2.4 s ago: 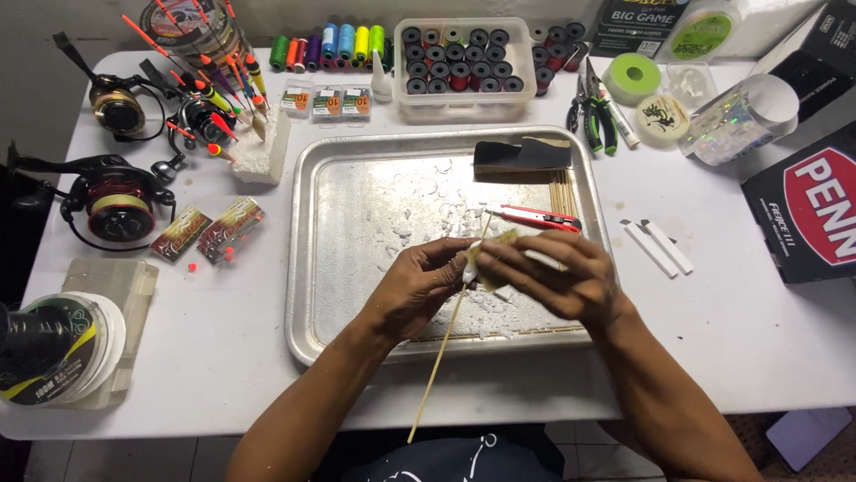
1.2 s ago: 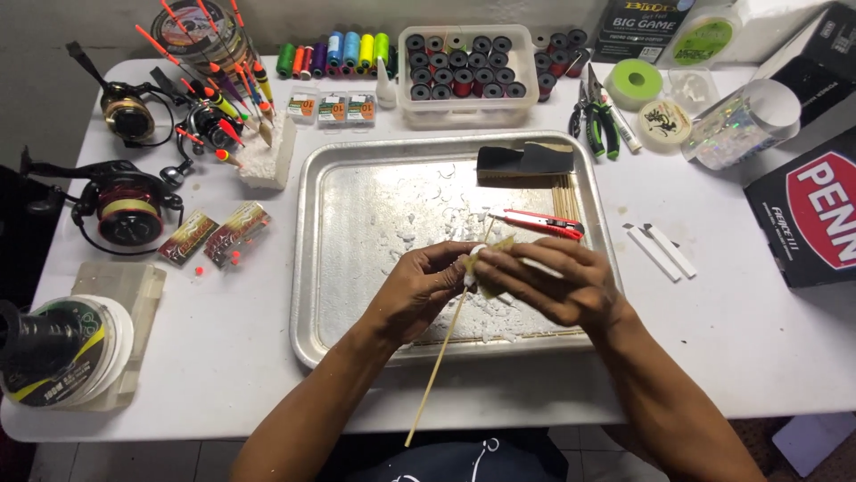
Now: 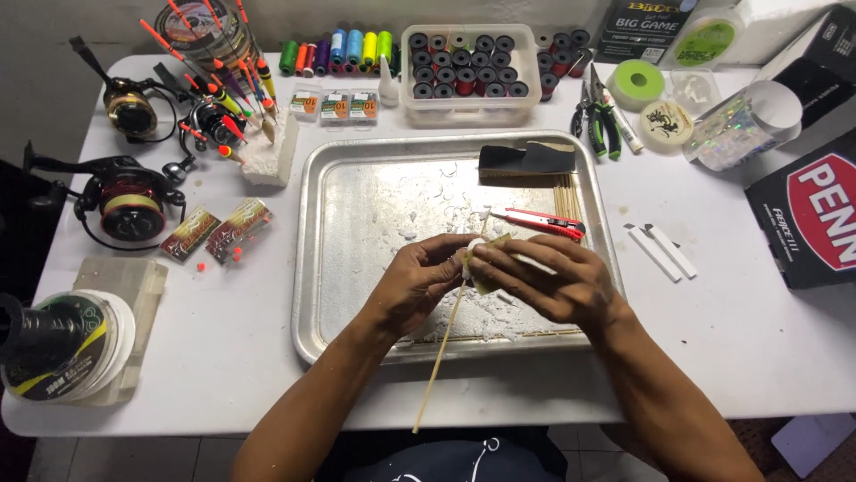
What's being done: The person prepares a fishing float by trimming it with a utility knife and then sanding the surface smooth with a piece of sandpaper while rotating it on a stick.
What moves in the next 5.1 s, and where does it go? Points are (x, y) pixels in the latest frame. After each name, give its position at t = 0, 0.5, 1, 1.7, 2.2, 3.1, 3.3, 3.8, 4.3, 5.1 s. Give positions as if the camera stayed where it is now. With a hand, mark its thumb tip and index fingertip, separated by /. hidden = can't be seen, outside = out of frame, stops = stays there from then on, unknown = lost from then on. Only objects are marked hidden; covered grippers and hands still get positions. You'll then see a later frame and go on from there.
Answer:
white foam float on a wooden stick: (456, 307) (460, 305) (462, 302) (464, 294) (466, 299) (472, 299) (475, 297) (480, 301) (474, 296) (475, 297)
small piece of yellow-backed sandpaper: (484, 266) (498, 255) (505, 246) (509, 247) (513, 248) (492, 259) (501, 240) (494, 246) (495, 248) (477, 263)
right hand: (490, 270)/(473, 265) (505, 254)/(489, 248) (515, 247)/(499, 239) (516, 247)/(505, 238) (523, 247)/(509, 236) (499, 261)/(482, 247) (514, 240)/(497, 226) (510, 248)/(494, 234) (512, 250)/(494, 233) (493, 260)/(473, 250)

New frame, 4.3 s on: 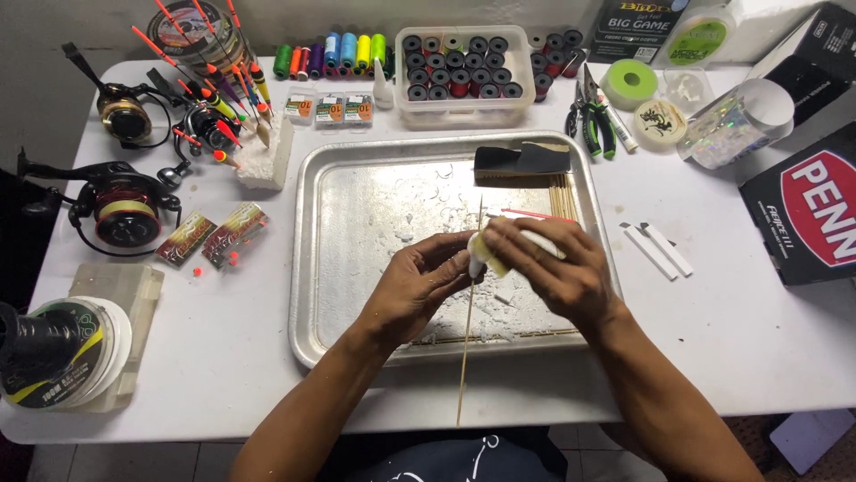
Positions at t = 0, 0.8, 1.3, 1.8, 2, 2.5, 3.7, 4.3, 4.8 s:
small piece of yellow-backed sandpaper: (491, 250) (473, 266) (471, 267) (489, 256) (477, 257) (476, 260) (478, 264) (489, 264) (528, 222)
right hand: (507, 252)/(490, 235) (488, 263)/(469, 253) (488, 267)/(468, 255) (506, 256)/(488, 242) (495, 255)/(475, 241) (494, 256)/(473, 244) (495, 262)/(477, 247) (506, 263)/(485, 247) (537, 224)/(523, 212)

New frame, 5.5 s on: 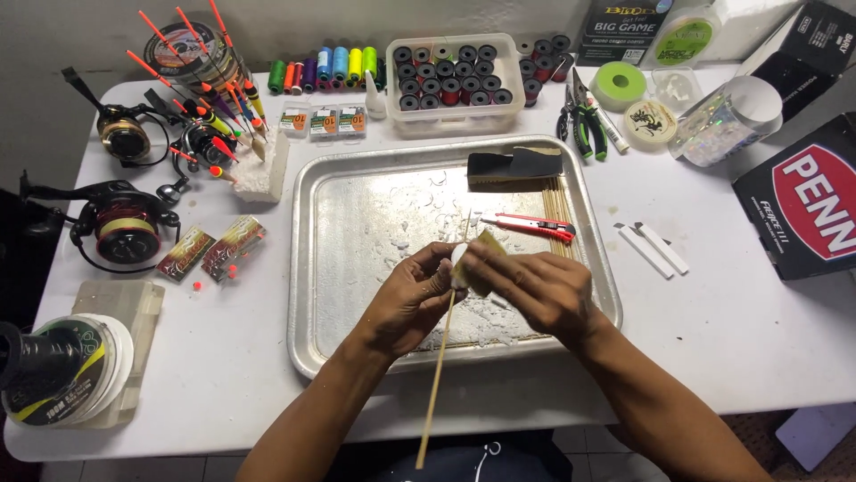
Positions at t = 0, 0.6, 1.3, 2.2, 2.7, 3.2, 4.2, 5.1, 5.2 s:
small piece of yellow-backed sandpaper: (481, 262) (498, 241) (479, 263) (473, 272) (492, 247) (486, 232) (474, 264) stops
right hand: (486, 272)/(462, 259) (512, 253)/(491, 237) (496, 267)/(470, 259) (489, 284)/(468, 274) (509, 255)/(489, 238) (510, 232)/(484, 219) (479, 275)/(460, 264) (472, 288)/(460, 282) (473, 289)/(462, 281)

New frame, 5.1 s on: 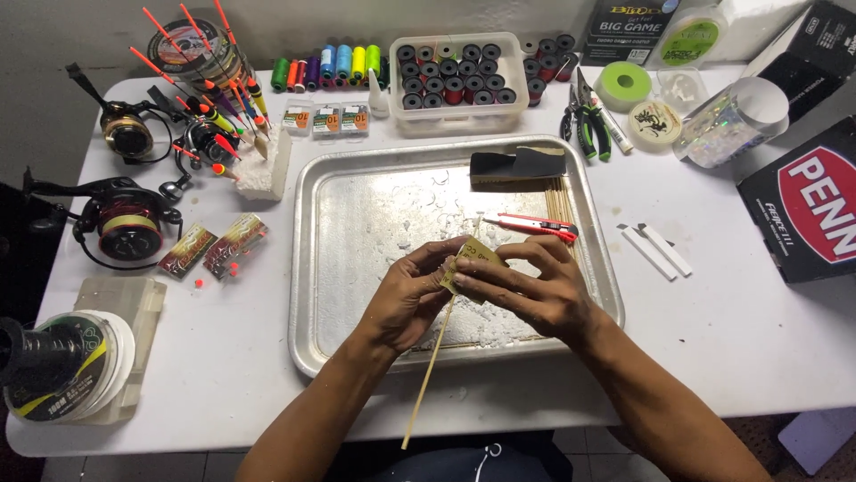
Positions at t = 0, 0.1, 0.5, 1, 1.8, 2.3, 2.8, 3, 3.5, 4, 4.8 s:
small piece of yellow-backed sandpaper: (472, 268) (472, 268) (483, 256) (503, 228) (475, 266) (466, 281) (461, 285) (491, 240) (489, 259) (464, 287) (467, 284)
right hand: (474, 288)/(461, 282) (474, 289)/(463, 280) (489, 273)/(470, 269) (507, 240)/(490, 231) (491, 272)/(470, 264) (479, 287)/(460, 282) (475, 288)/(454, 281) (501, 254)/(483, 239) (502, 267)/(482, 256) (484, 291)/(466, 282) (485, 285)/(465, 278)

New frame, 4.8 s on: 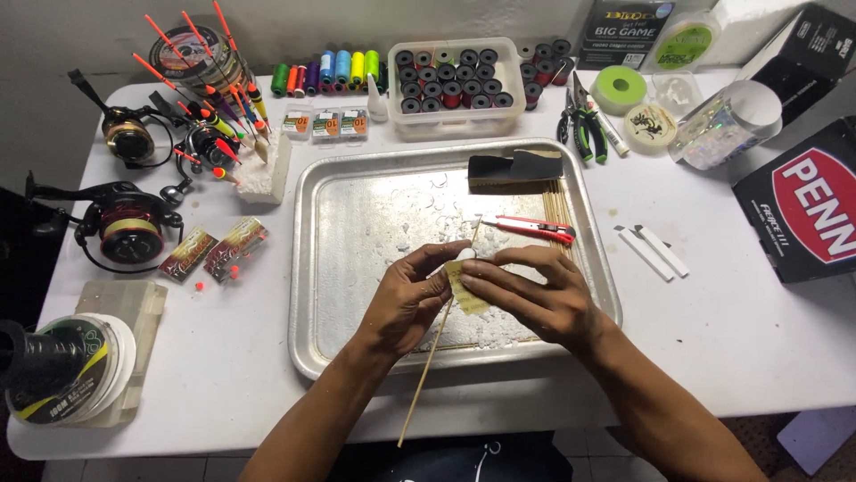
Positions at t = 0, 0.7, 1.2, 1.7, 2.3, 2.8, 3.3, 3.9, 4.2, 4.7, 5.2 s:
small piece of yellow-backed sandpaper: (467, 285) (494, 255) (471, 286) (475, 277) (493, 246) (464, 285) (456, 298) (492, 255) (461, 297) (502, 248) (482, 259)
right hand: (484, 286)/(465, 280) (510, 263)/(492, 250) (490, 288)/(474, 280) (491, 281)/(474, 269) (507, 254)/(492, 241) (479, 289)/(462, 278) (468, 299)/(452, 293) (510, 260)/(496, 248) (473, 295)/(459, 291) (515, 256)/(498, 239) (499, 263)/(481, 251)

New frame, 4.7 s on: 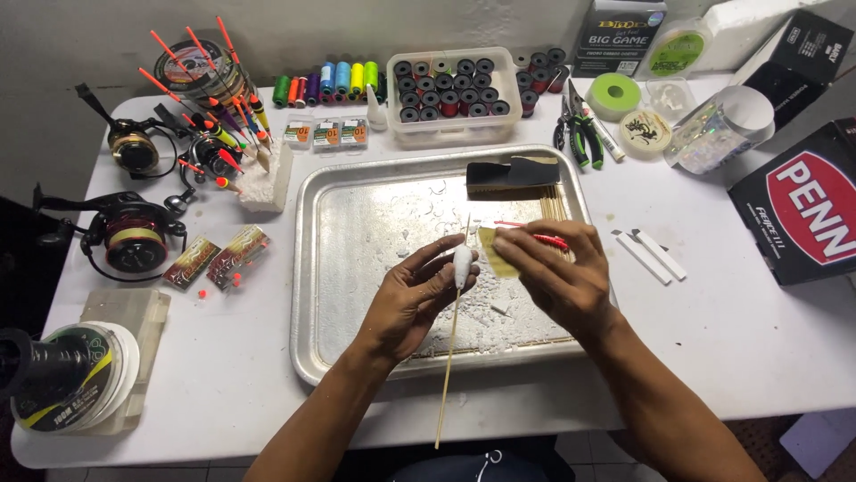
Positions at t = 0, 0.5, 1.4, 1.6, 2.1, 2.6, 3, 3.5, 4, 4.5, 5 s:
white foam float on a wooden stick: (455, 313) (448, 318) (444, 311) (446, 311) (448, 311) (445, 310) (445, 307) (445, 310) (445, 308) (443, 306) (438, 304)
small piece of yellow-backed sandpaper: (498, 252) (479, 263) (473, 273) (487, 255) (467, 281) (456, 291) (482, 261) (459, 285) (487, 253) (486, 244) (462, 279)
right hand: (511, 260)/(494, 243) (495, 267)/(478, 255) (482, 285)/(463, 272) (496, 262)/(480, 252) (476, 285)/(460, 277) (468, 290)/(451, 285) (491, 263)/(471, 254) (477, 285)/(458, 278) (499, 259)/(483, 247) (501, 250)/(481, 241) (473, 286)/(450, 280)

